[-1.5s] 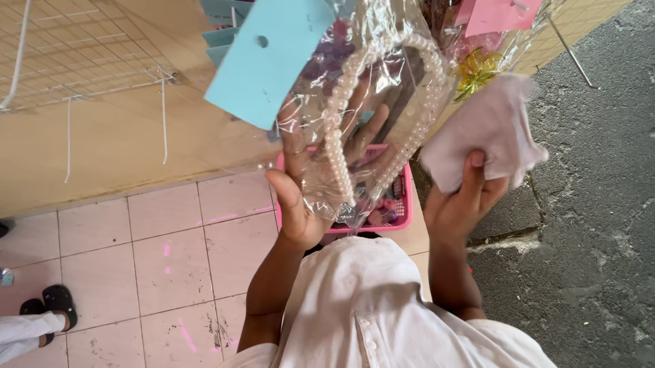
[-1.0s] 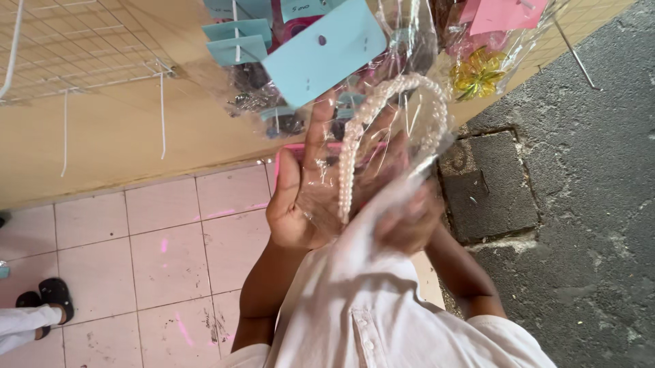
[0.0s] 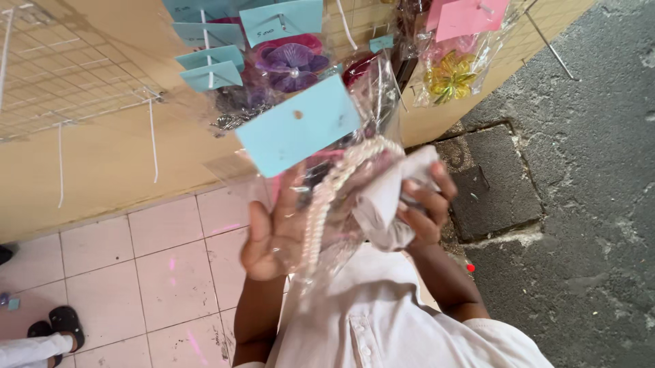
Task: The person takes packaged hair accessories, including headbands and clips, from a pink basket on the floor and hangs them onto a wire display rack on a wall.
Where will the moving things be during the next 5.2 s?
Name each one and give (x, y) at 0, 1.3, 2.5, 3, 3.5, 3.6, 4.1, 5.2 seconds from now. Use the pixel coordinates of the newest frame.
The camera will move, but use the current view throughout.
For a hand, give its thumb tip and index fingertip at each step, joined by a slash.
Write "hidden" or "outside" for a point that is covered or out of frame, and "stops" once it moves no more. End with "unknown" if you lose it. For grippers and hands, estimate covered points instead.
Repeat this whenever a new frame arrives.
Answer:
pearl headband in clear bag with blue tag: (343, 189) (337, 195) (319, 201) (313, 182) (304, 187) (303, 184) (289, 194) (324, 205)
white cloth: (391, 199) (356, 191) (386, 196) (369, 198) (379, 212) (342, 231) (373, 205) (409, 186)
left hand: (252, 207)/(298, 163) (293, 219)/(337, 203) (259, 194)/(318, 162) (314, 219)/(328, 178) (287, 222)/(317, 181) (290, 221)/(319, 182) (296, 235)/(300, 187) (272, 195)/(293, 184)
right hand: (364, 220)/(375, 216) (336, 220)/(334, 203) (371, 203)/(377, 188) (361, 206)/(375, 203) (365, 212)/(373, 213) (348, 219)/(352, 226) (363, 226)/(364, 192) (396, 193)/(398, 178)

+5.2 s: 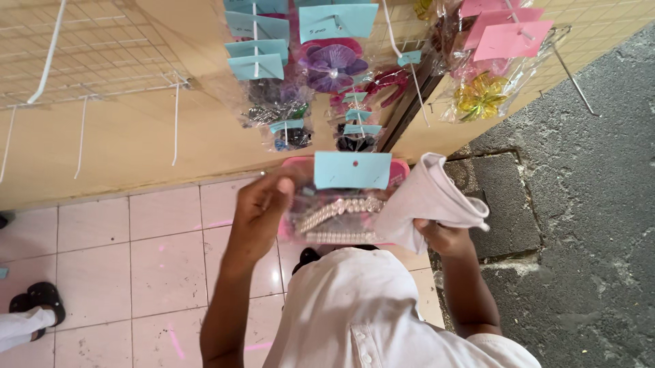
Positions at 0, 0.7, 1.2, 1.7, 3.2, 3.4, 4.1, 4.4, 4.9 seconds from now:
pearl headband in clear bag with blue tag: (343, 210) (381, 196) (369, 195) (358, 195) (356, 215) (356, 232) (377, 182) (378, 180) (352, 157)
white cloth: (428, 202) (347, 287) (407, 256) (417, 207) (402, 190) (378, 198) (355, 224) (352, 223) (337, 193)
left hand: (295, 193)/(314, 185) (292, 212)/(344, 175) (366, 278)/(348, 184) (351, 218)/(327, 179) (332, 205)/(368, 173) (338, 214)/(363, 186) (348, 223)/(363, 174) (326, 201)/(345, 164) (317, 182)/(328, 142)
right hand: (414, 207)/(417, 193) (341, 275)/(333, 254) (385, 264)/(373, 232) (424, 220)/(396, 204) (398, 197)/(415, 179) (358, 212)/(375, 183) (358, 252)/(369, 197) (350, 245)/(362, 207) (350, 206)/(350, 179)

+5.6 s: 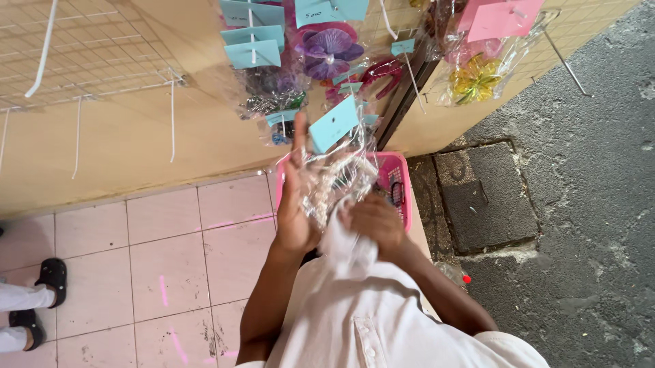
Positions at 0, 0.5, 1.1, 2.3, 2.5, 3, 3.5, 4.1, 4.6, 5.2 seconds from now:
pearl headband in clear bag with blue tag: (338, 174) (345, 194) (328, 190) (371, 214) (371, 207) (378, 202) (377, 202) (379, 175) (386, 151) (367, 197)
white cloth: (346, 243) (372, 218) (324, 273) (427, 209) (438, 204) (441, 208) (450, 159) (363, 198) (352, 212) (373, 192)
left hand: (287, 163)/(305, 119) (278, 179)/(304, 127) (234, 163)/(252, 118) (313, 200)/(357, 172) (320, 197)/(353, 173) (311, 190)/(365, 174) (329, 188)/(373, 175) (332, 177)/(370, 154) (333, 167)/(368, 132) (327, 177)/(366, 157)
right hand: (348, 237)/(342, 228) (355, 217)/(364, 215) (331, 248)/(346, 256) (433, 191)/(428, 181) (440, 190)/(436, 181) (445, 194)/(439, 185) (426, 178)/(446, 161) (355, 208)/(359, 185) (357, 217)/(360, 188) (369, 193)/(385, 168)

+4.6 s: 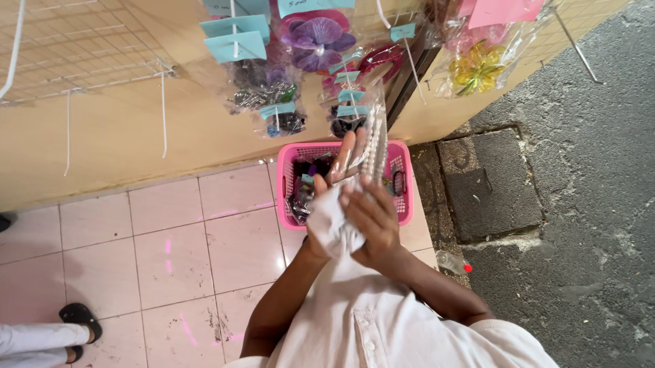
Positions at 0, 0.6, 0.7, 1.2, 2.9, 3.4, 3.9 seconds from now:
pearl headband in clear bag with blue tag: (366, 158) (348, 205) (355, 218) (319, 214) hidden hidden outside
white cloth: (334, 220) (355, 199) (378, 161) (399, 202) outside outside (473, 4)
left hand: (310, 176)/(348, 137) (305, 186)/(348, 162) (300, 196)/(346, 170) (242, 196)/(298, 173) unknown
right hand: (339, 224)/(341, 196) (351, 199)/(367, 174) (368, 176)/(378, 152) (395, 184)/(386, 174) (442, 19)/(427, 2) outside (493, 18)/outside

